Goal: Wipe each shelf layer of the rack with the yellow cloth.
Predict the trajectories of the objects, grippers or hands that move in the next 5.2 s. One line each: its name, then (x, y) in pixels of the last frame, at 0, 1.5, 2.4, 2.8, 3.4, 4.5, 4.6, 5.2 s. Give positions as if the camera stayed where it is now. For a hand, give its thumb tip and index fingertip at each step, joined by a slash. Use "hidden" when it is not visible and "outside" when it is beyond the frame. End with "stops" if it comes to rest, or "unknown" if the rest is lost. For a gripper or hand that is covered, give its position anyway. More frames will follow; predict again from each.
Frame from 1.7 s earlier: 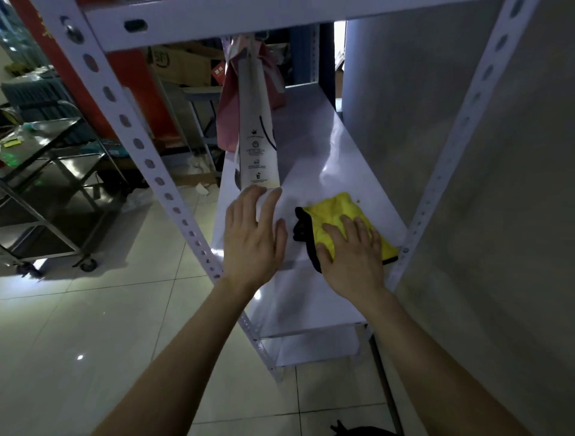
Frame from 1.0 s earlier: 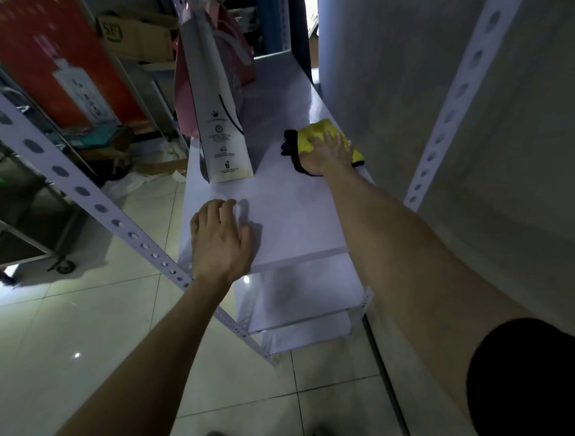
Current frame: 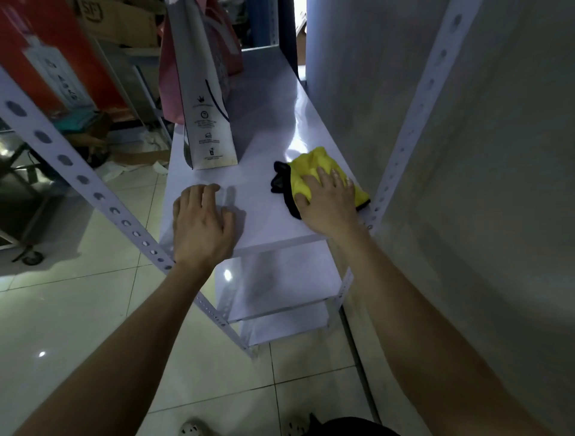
yellow cloth with black trim: (318, 183) (264, 222) outside outside outside outside outside outside
left hand: (224, 208)/(215, 192) (92, 198)/(69, 167) unknown
right hand: (302, 198)/(307, 180) (263, 247)/(253, 228) outside outside outside outside outside outside

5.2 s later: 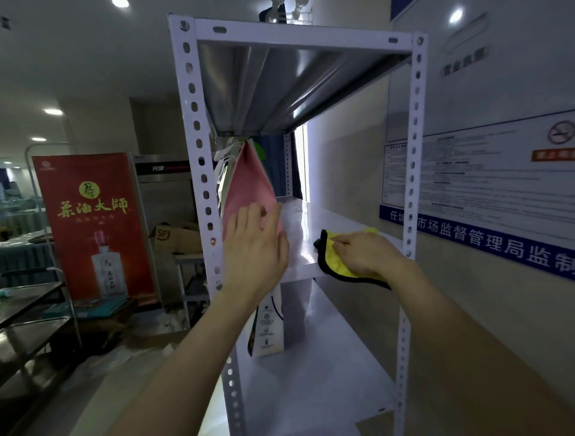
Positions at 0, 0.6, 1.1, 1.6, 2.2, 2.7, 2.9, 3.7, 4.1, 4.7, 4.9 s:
yellow cloth with black trim: (350, 256) (326, 229) (344, 250) (333, 230) (343, 250) (258, 269) (279, 274) (336, 408) outside outside outside
left hand: (279, 231)/(274, 206) (287, 245)/(279, 227) (287, 249)/(274, 237) (287, 247)/(276, 234) (230, 218)/(224, 187) (211, 206)/(183, 174) (212, 216)/(186, 186) (207, 393)/(196, 373) outside outside outside
right hand: (337, 240)/(332, 236) (314, 224)/(315, 218) (333, 242)/(325, 234) (322, 225)/(324, 219) (330, 241)/(325, 237) (242, 272)/(234, 257) (277, 283)/(268, 255) (348, 435)/(331, 403) outside outside outside

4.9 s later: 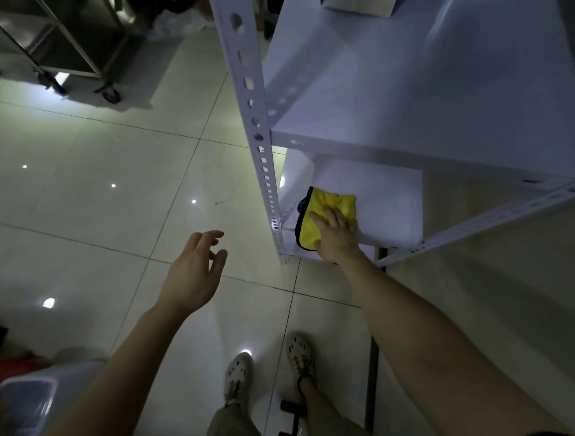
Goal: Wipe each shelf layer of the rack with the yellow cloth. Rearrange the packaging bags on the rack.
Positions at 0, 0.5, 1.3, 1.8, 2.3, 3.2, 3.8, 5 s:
left hand: (221, 249)/(218, 233) (168, 248)/(176, 231) (17, 113)/(33, 100) outside outside outside unknown
right hand: (320, 241)/(314, 211) (267, 278)/(276, 251) (99, 126)/(118, 109) (113, 9)/outside outside unknown

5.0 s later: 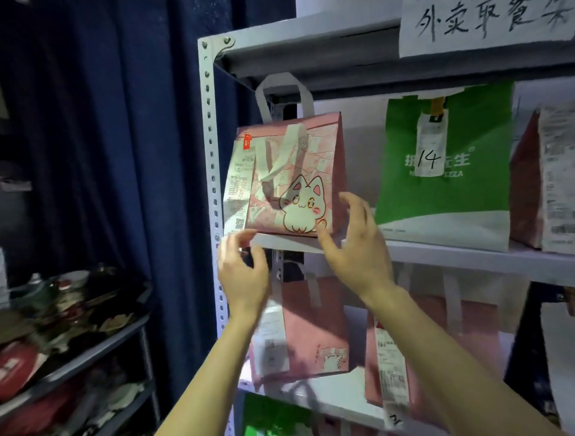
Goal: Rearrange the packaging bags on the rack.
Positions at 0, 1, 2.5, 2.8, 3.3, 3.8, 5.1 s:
green pizza bag marked 14: (447, 169) (447, 169) (436, 167) (425, 163) outside outside outside
blue and white paper bag: (544, 351) (544, 351) (544, 351) (544, 351) (544, 351) (544, 351) (516, 361)
left hand: (245, 246)/(250, 233) (303, 196)/(319, 200) (393, 201)/(368, 188) (389, 196)/(384, 197) (555, 341)/(570, 336) outside (521, 426)/(497, 388)
right hand: (320, 224)/(343, 193) (391, 210)/(393, 193) (479, 200)/(495, 182) (487, 203)/(494, 200) outside outside outside

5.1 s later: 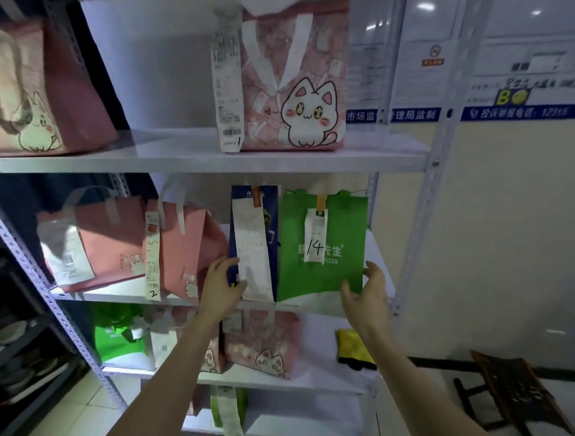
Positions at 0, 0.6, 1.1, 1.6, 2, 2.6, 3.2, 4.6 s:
pink cat-print bag marked 1: (285, 79) (286, 83) (156, 88) (131, 89) stops
pink cat-print bag marked 3: (49, 90) (49, 90) (49, 90) (49, 90) (48, 100) outside (93, 75) (357, 95)
left hand: (243, 283)/(239, 263) (251, 125)/(220, 83) (137, 146)/(115, 105) (8, 101)/(3, 83) outside outside outside (286, 120)/(276, 110)
right hand: (345, 282)/(363, 266) (313, 108)/(348, 90) (182, 133)/(212, 115) (51, 86)/(61, 66) (49, 123)/(75, 107) (28, 125)/(20, 127) (127, 145)/(115, 151) (420, 108)/(440, 95)

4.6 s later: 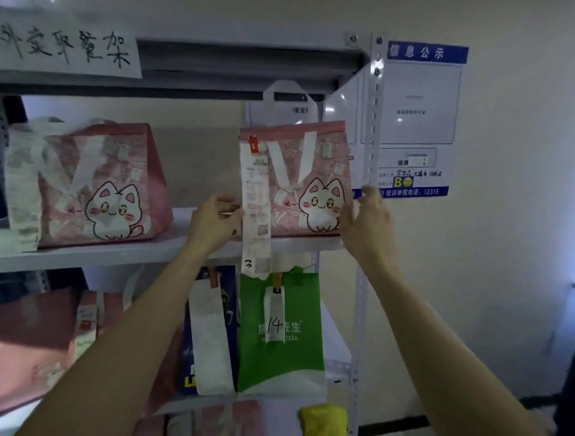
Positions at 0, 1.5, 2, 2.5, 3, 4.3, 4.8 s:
pink cat-print bag marked 1: (88, 184) outside outside stops
plain pink bag marked 2: (103, 324) (103, 324) (119, 351) (93, 378) (32, 225) (145, 176) (145, 176)
left hand: (243, 209)/(233, 200) outside (73, 359)/(78, 347) (37, 388)/(43, 385) outside (116, 345)/(118, 335) (191, 325)/(193, 334)
right hand: (348, 203)/(360, 193) outside/(24, 209) (136, 371)/(164, 354) (142, 392)/(144, 398) (99, 256)/(100, 263) (195, 345)/(200, 335) (218, 331)/(232, 311)

